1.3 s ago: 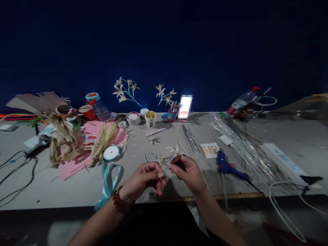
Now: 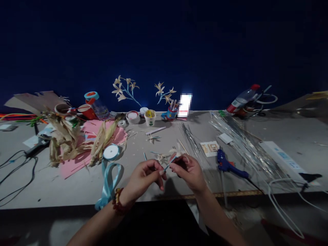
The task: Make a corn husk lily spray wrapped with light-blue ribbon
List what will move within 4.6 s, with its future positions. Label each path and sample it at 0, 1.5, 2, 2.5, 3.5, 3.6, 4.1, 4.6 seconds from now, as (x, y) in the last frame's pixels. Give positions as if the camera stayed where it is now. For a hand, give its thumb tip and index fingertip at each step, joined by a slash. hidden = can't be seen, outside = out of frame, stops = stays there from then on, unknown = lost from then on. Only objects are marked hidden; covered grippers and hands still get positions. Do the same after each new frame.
corn husk lily on long blue-wrapped wire stem: (169, 164) (170, 161) (171, 162) (171, 161) (165, 158) (148, 157) (66, 162) (51, 170)
left hand: (165, 170)/(162, 174) (166, 170)/(162, 173) (166, 171)/(163, 173) (166, 169)/(164, 169) (161, 168)/(160, 170) (147, 162)/(146, 164) (73, 166)/(72, 167) (55, 181)/(53, 183)
right hand: (170, 164)/(171, 164) (171, 163)/(171, 163) (171, 163)/(172, 163) (171, 162)/(171, 163) (169, 161)/(168, 160) (174, 155)/(172, 155) (129, 179)/(122, 178) (108, 169)/(107, 170)

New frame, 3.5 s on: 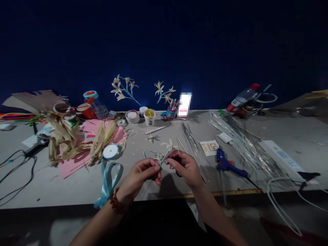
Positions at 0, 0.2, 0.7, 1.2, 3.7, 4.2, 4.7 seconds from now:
corn husk lily on long blue-wrapped wire stem: (165, 157) (147, 157) (65, 162) (50, 170) hidden (160, 161) (165, 152)
light-blue ribbon: (108, 181) (108, 181) (108, 181) (101, 181) (117, 193) (104, 204) (116, 193)
left hand: (160, 167)/(159, 170) (146, 162)/(145, 163) (71, 165)/(70, 166) (54, 180)/(51, 183) unknown
right hand: (168, 160)/(167, 159) (174, 155)/(172, 154) (128, 179)/(122, 177) (108, 169)/(107, 169) (177, 164)/(174, 173) (171, 178)/(165, 186) (160, 175)/(162, 167)

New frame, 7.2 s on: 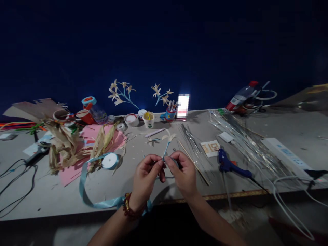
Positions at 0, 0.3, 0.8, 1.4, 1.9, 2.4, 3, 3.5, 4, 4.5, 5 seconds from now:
corn husk lily on long blue-wrapped wire stem: (166, 150) (166, 151) (167, 151) (168, 151) (169, 152) (170, 153) (172, 154) (174, 157) (176, 158) (172, 159) (172, 158)
light-blue ribbon: (105, 204) (95, 212) (87, 212) (86, 210) (86, 210) (85, 209) (84, 210) stops
left hand: (162, 161)/(162, 161) (163, 161)/(162, 162) (163, 162)/(163, 164) (163, 163)/(164, 165) (163, 165)/(164, 166) (164, 165)/(165, 167) (165, 168)/(167, 170) (166, 168)/(166, 170) (167, 166)/(167, 164) (167, 169)/(166, 166) (165, 166)/(167, 166)
right hand: (167, 157)/(170, 165) (167, 157)/(170, 166) (169, 158)/(172, 156) (168, 161)/(168, 160) (168, 160)/(169, 161) (169, 161)/(168, 162) (170, 162)/(170, 165) (172, 162)/(170, 163) (171, 162)/(170, 163) (171, 166)/(170, 164) (170, 166)/(169, 163)

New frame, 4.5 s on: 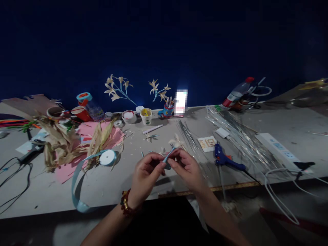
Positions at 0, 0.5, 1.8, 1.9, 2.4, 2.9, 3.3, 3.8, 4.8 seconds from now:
left hand: (165, 163)/(164, 160) (163, 160)/(164, 160) (163, 160)/(165, 164) (163, 160)/(164, 164) (163, 163)/(165, 164) (163, 163)/(164, 168) (164, 164)/(165, 165) stops

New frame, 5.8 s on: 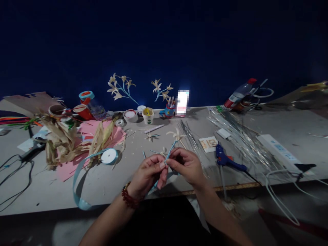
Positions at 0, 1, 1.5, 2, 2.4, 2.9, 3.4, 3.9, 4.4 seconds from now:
corn husk lily on long blue-wrapped wire stem: (171, 150) (168, 152) (145, 169) (66, 175) (106, 161) (124, 151) (152, 147) (155, 147) (157, 148)
light-blue ribbon: (83, 204) (83, 206) (85, 202) (83, 195) (80, 201) (74, 201) (80, 199) (81, 201) (80, 202)
corn husk lily on short blue stem: (144, 154) (144, 154) (144, 154) (144, 154) (149, 162) (147, 143) (165, 141) (168, 144) (167, 145)
left hand: (165, 163)/(165, 167) (160, 165)/(159, 169) (142, 176)/(143, 179) (94, 179)/(116, 173) (119, 176)/(121, 178) (136, 161)/(132, 166) (159, 161)/(155, 157) (159, 162)/(156, 161) (157, 159)/(157, 161)
right hand: (166, 161)/(169, 162) (162, 163)/(164, 164) (151, 189)/(147, 182) (160, 179)/(157, 179) (146, 157)/(145, 159) (154, 146)/(153, 146) (160, 151)/(163, 151) (162, 152)/(163, 153) (163, 152)/(164, 154)

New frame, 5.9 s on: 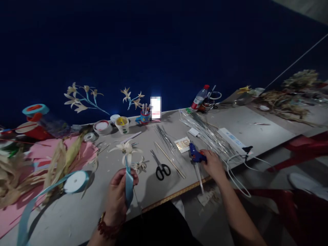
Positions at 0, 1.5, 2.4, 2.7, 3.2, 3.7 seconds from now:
corn husk lily on long blue-wrapped wire stem: (126, 159) (135, 156) stops
light-blue ribbon: (25, 222) outside outside outside stops
corn husk lily on short blue stem: (130, 153) (141, 153) stops
blue hot glue gun: (197, 156) (185, 176) (158, 190) (159, 190) (158, 190) (160, 193)
right hand: (205, 160)/(200, 151) (182, 181)/(181, 169) (166, 192)/(162, 177) (165, 192)/(163, 179) (164, 192)/(164, 183) (164, 194)/(165, 185)

